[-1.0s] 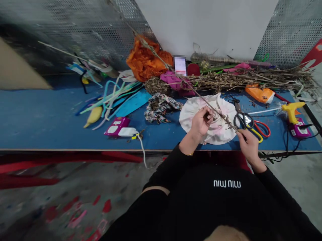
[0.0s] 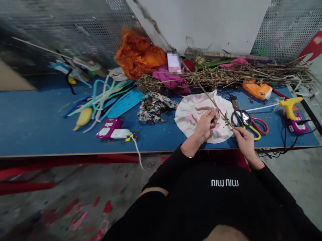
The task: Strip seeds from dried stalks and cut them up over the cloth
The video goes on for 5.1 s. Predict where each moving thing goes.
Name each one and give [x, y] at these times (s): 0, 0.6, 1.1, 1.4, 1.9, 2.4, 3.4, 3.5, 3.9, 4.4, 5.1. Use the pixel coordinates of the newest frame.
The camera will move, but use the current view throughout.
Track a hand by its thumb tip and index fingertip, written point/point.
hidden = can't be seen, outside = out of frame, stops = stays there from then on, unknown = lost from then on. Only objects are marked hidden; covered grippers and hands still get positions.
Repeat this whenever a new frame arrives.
long dried stalk with seed pods: [188, 71] [187, 74] [192, 80] [192, 78] [185, 84] [183, 89] [198, 91] [195, 94] [192, 94] [181, 95] [172, 95]
handful of dried seed pods: [214, 120] [215, 121] [217, 121] [217, 125] [216, 131] [209, 132] [196, 132] [195, 133] [193, 128] [204, 116] [206, 115]
left hand: [218, 109]/[215, 117] [221, 111]/[216, 121] [224, 118]/[219, 125] [225, 121]/[222, 127] [219, 116]/[225, 123] [220, 123]/[216, 135] [199, 120]/[195, 129] [200, 121]/[195, 130] [194, 115]/[191, 127] [208, 107]/[211, 108] [206, 103]/[206, 110]
right hand: [233, 130]/[231, 132] [234, 130]/[231, 124] [234, 136]/[232, 136] [239, 134]/[236, 137] [235, 136]/[231, 145] [234, 137]/[232, 145] [272, 131]/[269, 133] [274, 122]/[272, 123] [263, 91]/[263, 92] [244, 89]/[247, 84] [213, 110]/[210, 105]

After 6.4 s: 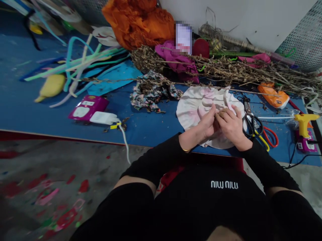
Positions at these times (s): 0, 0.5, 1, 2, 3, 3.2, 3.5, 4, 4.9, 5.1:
handful of dried seed pods: [218, 115] [218, 114] [218, 117] [219, 113] [219, 115] [221, 115] [226, 113] [225, 112] [224, 111] [222, 108]
left hand: [216, 104]/[219, 112] [216, 100]/[216, 113] [220, 102]/[217, 114] [212, 99]/[225, 106] [213, 98]/[228, 107] [218, 100]/[229, 113] [225, 107]/[226, 113] [225, 111]/[224, 111] unknown
right hand: [217, 118]/[211, 115] [223, 118]/[217, 112] [222, 116]/[219, 109] [219, 116]/[217, 108] [223, 115]/[215, 113] [225, 114]/[218, 115] [227, 112]/[222, 112] [224, 114]/[223, 106] [227, 111]/[223, 111] [230, 110]/[227, 103]

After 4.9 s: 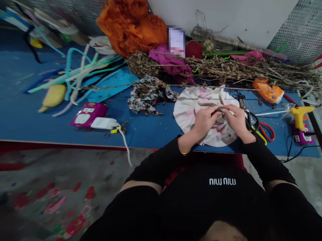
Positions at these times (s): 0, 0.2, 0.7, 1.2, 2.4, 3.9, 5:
black-handled scissors: [248, 117] [248, 117] [244, 114] [263, 116] [225, 119] [228, 121] [224, 121]
handful of dried seed pods: [220, 109] [218, 106] [216, 105] [215, 106] [212, 110] stops
right hand: [222, 108]/[218, 109] [225, 108]/[222, 101] [248, 121]/[251, 114] [262, 120]/[262, 113] [225, 130]/[226, 120] [229, 129]/[231, 120] [226, 127]/[226, 120]

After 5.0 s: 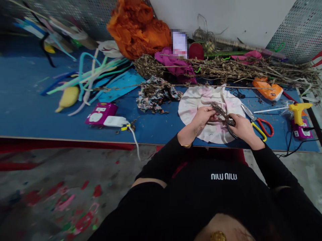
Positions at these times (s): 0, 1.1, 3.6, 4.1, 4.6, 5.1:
black-handled scissors: [226, 117] [226, 116] [227, 115] [225, 115] [231, 127] [236, 122]
left hand: [217, 112]/[218, 113] [215, 110]/[215, 108] unknown
right hand: [228, 124]/[227, 117] [226, 124]/[229, 117] [228, 123]/[232, 113] [228, 124]/[231, 113] [229, 124]/[231, 113] [239, 129]/[241, 117]

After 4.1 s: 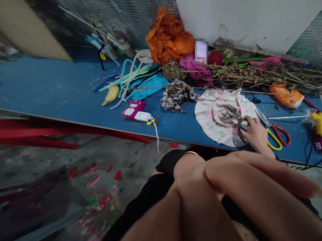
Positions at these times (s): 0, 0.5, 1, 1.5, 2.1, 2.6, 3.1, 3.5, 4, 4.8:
long dried stalk with seed pods: [200, 88] [200, 88] [200, 88] [199, 88] [202, 92] [207, 104] [213, 95] [214, 94] [214, 95] [218, 94]
black-handled scissors: [238, 119] [243, 132] [249, 127] [241, 122] stops
right hand: [240, 128]/[244, 118] [241, 128]/[245, 118] [251, 134]/[254, 122] [246, 130]/[245, 122] [255, 101]/[252, 101] [257, 110]/[256, 111] [264, 109]/[262, 111] [269, 112]/[266, 112] [270, 112]/[267, 113] [273, 114]/[270, 117]

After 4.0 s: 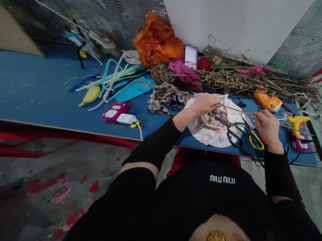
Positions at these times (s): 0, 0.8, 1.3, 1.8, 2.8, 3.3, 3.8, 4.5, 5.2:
long dried stalk with seed pods: [202, 99] [205, 98] [204, 96] [197, 106] [194, 77] [155, 72] [175, 102] [162, 92] [177, 102]
short bare stalk piece: hidden hidden hidden hidden [242, 96] [262, 100] [276, 57] hidden hidden
left hand: [220, 104]/[218, 106] [221, 101]/[221, 104] [222, 100]/[222, 105] [221, 111]/[215, 119] [220, 75]/[218, 84] [205, 81]/[206, 86] [218, 108]/[221, 110] [222, 105]/[225, 108] [221, 108]/[227, 95]
right hand: [253, 116]/[251, 116] [255, 117]/[254, 120] [264, 119]/[261, 119] [266, 117]/[262, 117] [263, 106]/[261, 110] [282, 108]/[280, 107] [293, 63]/[287, 66] [227, 100]/[223, 101] [223, 108]/[225, 109]

